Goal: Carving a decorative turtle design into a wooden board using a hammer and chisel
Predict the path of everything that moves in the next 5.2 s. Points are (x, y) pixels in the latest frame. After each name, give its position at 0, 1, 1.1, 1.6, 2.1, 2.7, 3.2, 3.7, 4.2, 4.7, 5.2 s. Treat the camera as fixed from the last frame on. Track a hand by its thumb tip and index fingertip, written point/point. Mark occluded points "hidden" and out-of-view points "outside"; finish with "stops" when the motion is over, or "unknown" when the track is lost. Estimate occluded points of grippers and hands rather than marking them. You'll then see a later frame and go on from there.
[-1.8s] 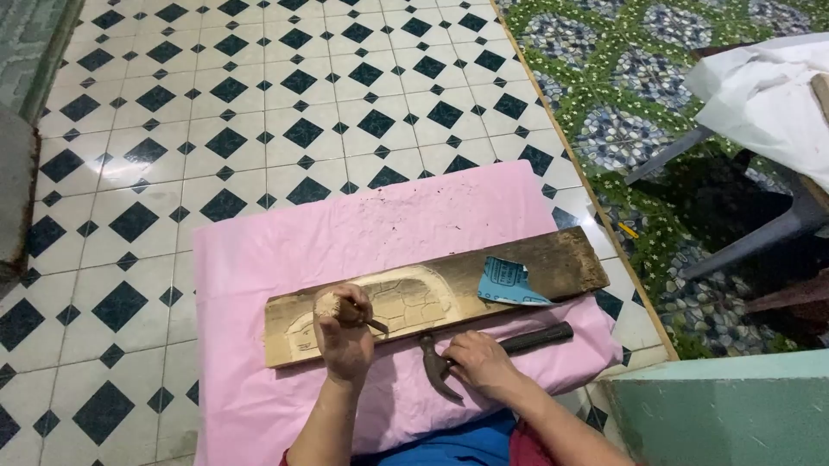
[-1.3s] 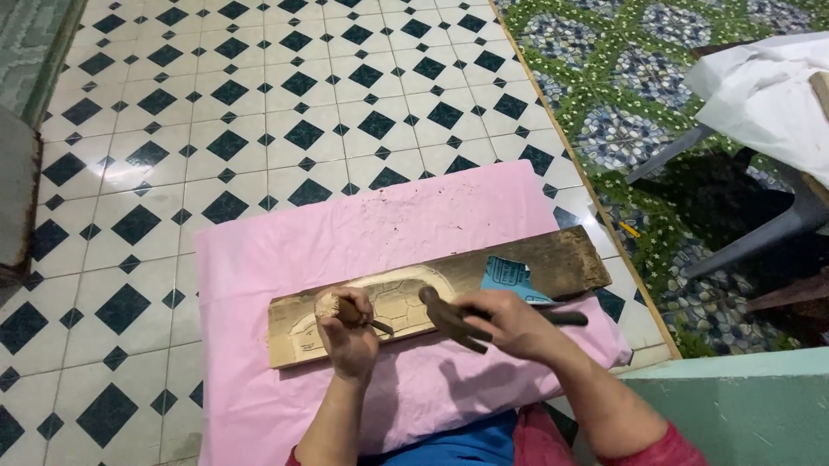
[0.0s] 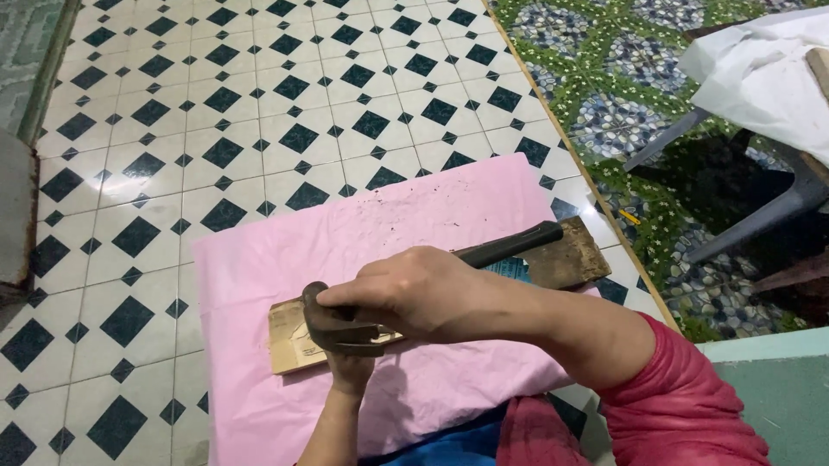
claw hammer with black handle: (408, 287) (386, 318) (404, 318) (416, 319) (416, 322) (409, 324) (411, 311) (420, 316) (428, 314) (442, 312) (452, 308)
wooden-handled chisel: hidden hidden hidden hidden hidden hidden hidden hidden (342, 322) (358, 311) (379, 305)
left hand: (348, 337)/(342, 331) (341, 346)/(335, 338) (342, 339)/(337, 329) (339, 339)/(333, 328) (333, 342)/(327, 330) (333, 344)/(328, 328) (329, 350)/(323, 333) (342, 319)/(335, 300) (342, 323)/(336, 301) (378, 307)/(371, 295) (414, 299)/(417, 296)
right hand: (356, 314)/(321, 301) (350, 349)/(309, 329) (368, 345)/(308, 335) (381, 338)/(330, 323) (365, 351)/(327, 346) (371, 345)/(324, 336) (364, 333)/(324, 317) (383, 335)/(340, 312) (386, 332)/(352, 300) (405, 325)/(376, 295) (424, 316)/(396, 285)

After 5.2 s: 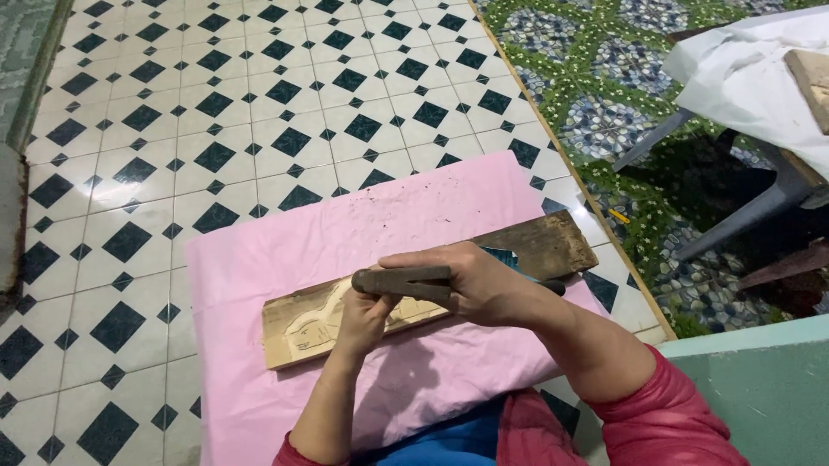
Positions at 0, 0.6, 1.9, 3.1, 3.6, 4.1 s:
wooden-handled chisel: (369, 293) (356, 287) (364, 292) (386, 288) (360, 292) (379, 294)
left hand: (403, 286)/(406, 283) (342, 284)/(367, 283) (366, 282)/(384, 296) (400, 294)/(393, 299) (362, 287)/(377, 297) (391, 297)/(389, 298)
right hand: (410, 293)/(383, 264) (406, 292)/(378, 267) (406, 275)/(375, 249) (408, 280)/(383, 254) (403, 281)/(383, 246) (396, 282)/(375, 250)

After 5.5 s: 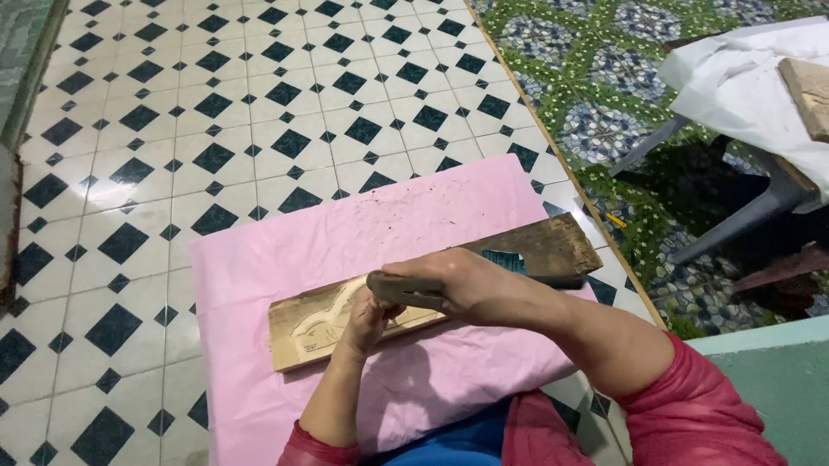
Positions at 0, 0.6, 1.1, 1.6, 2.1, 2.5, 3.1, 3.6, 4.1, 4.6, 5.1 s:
claw hammer with black handle: (453, 286) (459, 274) (444, 297) (460, 294) (459, 289) (461, 303) (464, 306) (471, 322) (491, 305) (483, 302) (453, 298)
wooden-handled chisel: (386, 303) (381, 304) (383, 314) (384, 315) (387, 314) (396, 325) (393, 325) (372, 314) (352, 304) (358, 311) (360, 316)
left hand: (371, 297)/(401, 300) (361, 304)/(392, 315) (377, 303)/(398, 317) (409, 308)/(410, 313) (393, 301)/(395, 323) (410, 322)/(423, 313) (415, 319)/(412, 320) (391, 356)/(414, 328) (346, 301)/(349, 285) (363, 310)/(348, 291) (376, 331)/(367, 315)
right hand: (407, 299)/(374, 275) (417, 286)/(393, 249) (393, 334)/(373, 289) (410, 327)/(386, 298) (409, 316)/(389, 282) (407, 331)/(394, 302) (424, 339)/(402, 299) (430, 352)/(404, 313) (458, 319)/(439, 285) (447, 318)/(430, 283) (389, 330)/(365, 300)

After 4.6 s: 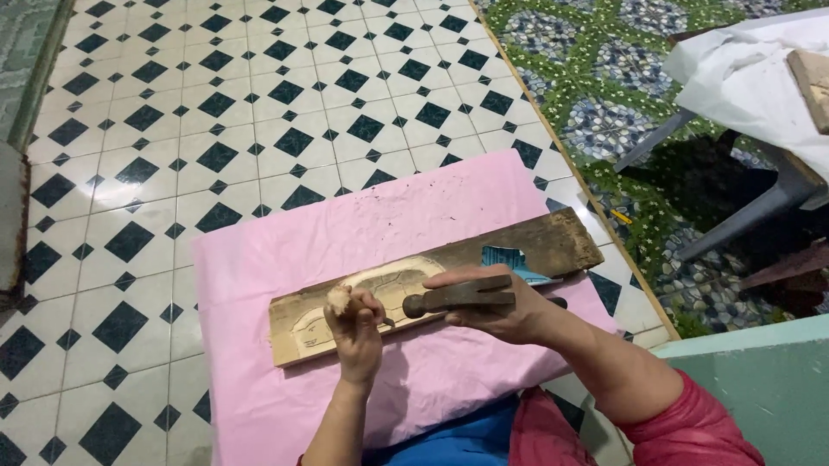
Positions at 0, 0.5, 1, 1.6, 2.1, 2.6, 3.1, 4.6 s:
claw hammer with black handle: (479, 299) (448, 295) (448, 290) (451, 306) (452, 304) (460, 297) (441, 286) (410, 304)
wooden-handled chisel: (356, 308) (359, 313) (355, 304) (369, 325) (364, 317) (362, 308) (356, 305) (323, 301)
left hand: (362, 307)/(346, 288) (375, 328)/(366, 312) (374, 305)/(348, 292) (392, 313)/(377, 307) (368, 302)/(365, 300) (379, 307)/(384, 308) (369, 304)/(367, 291) (333, 310)/(312, 289)
right hand: (442, 315)/(425, 280) (383, 327)/(359, 297) (393, 323)/(372, 291) (389, 339)/(370, 300) (383, 329)/(363, 302) (403, 323)/(385, 292) (375, 319)/(355, 287) (371, 348)/(346, 297)

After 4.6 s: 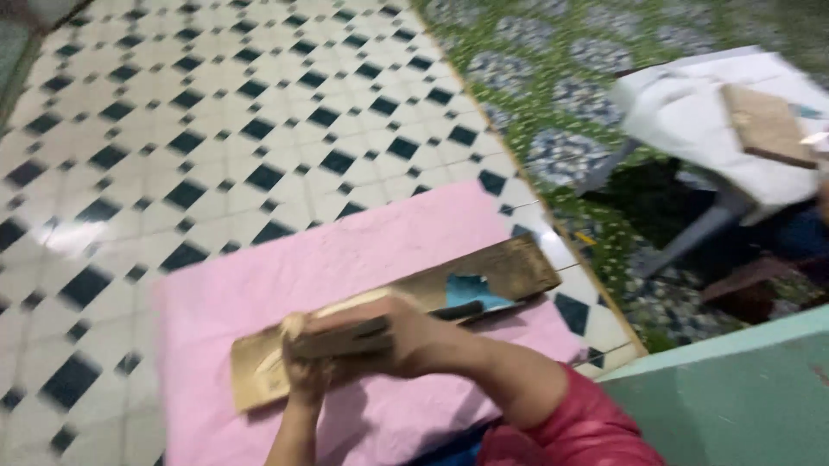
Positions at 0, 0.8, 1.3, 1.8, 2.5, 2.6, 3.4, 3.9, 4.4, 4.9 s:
claw hammer with black handle: (376, 331) (392, 332) (380, 345) (392, 333) (425, 325) (426, 326) (404, 331) (403, 331) (379, 323) (397, 312)
wooden-handled chisel: (299, 337) (316, 347) (321, 358) (319, 354) (314, 347) (311, 347) (310, 348) (310, 349) (310, 357) (303, 333)
left hand: (310, 345)/(287, 325) (338, 343)/(332, 336) (334, 341)/(338, 337) (332, 352)/(331, 342) (329, 342)/(331, 353) (320, 343)/(323, 338) (319, 350)/(322, 354) (318, 348)/(321, 350) (329, 343)/(324, 336) (294, 342)/(297, 316)
right hand: (337, 378)/(311, 328) (355, 368)/(337, 347) (337, 366)/(318, 343) (345, 360)/(317, 337) (374, 346)/(355, 315) (381, 346)/(361, 318) (357, 359)/(333, 332) (357, 360)/(334, 327) (328, 366)/(300, 330) (349, 343)/(324, 315)

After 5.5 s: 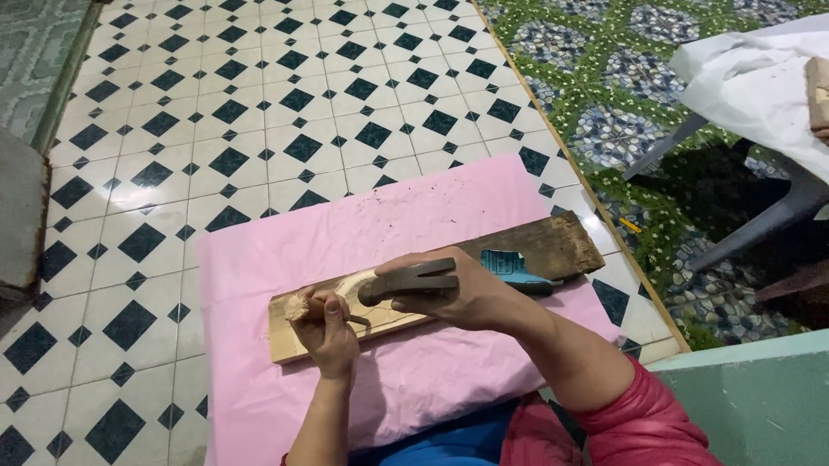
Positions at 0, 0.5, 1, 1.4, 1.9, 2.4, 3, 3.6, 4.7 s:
claw hammer with black handle: (443, 282) (437, 284) (394, 298) (410, 303) (459, 299) (403, 322) (410, 312) (405, 313) (401, 306)
wooden-handled chisel: (320, 312) (326, 324) (323, 329) (321, 333) (332, 327) hidden hidden hidden hidden
left hand: (330, 297)/(309, 289) (342, 307)/(339, 334) (359, 338)/(352, 329) (349, 321)/(334, 310) (349, 315)/(349, 312) (366, 325)/(368, 335) (385, 376)/(385, 382) (372, 397)/(369, 401) (371, 358)/(366, 358)
right hand: (392, 306)/(374, 276) (389, 311)/(371, 282) (352, 326)/(299, 306) (348, 341)/(338, 323) (430, 306)/(420, 306) (359, 351)/(329, 322) (363, 341)/(330, 328) (357, 333)/(329, 320) (356, 325)/(330, 301)

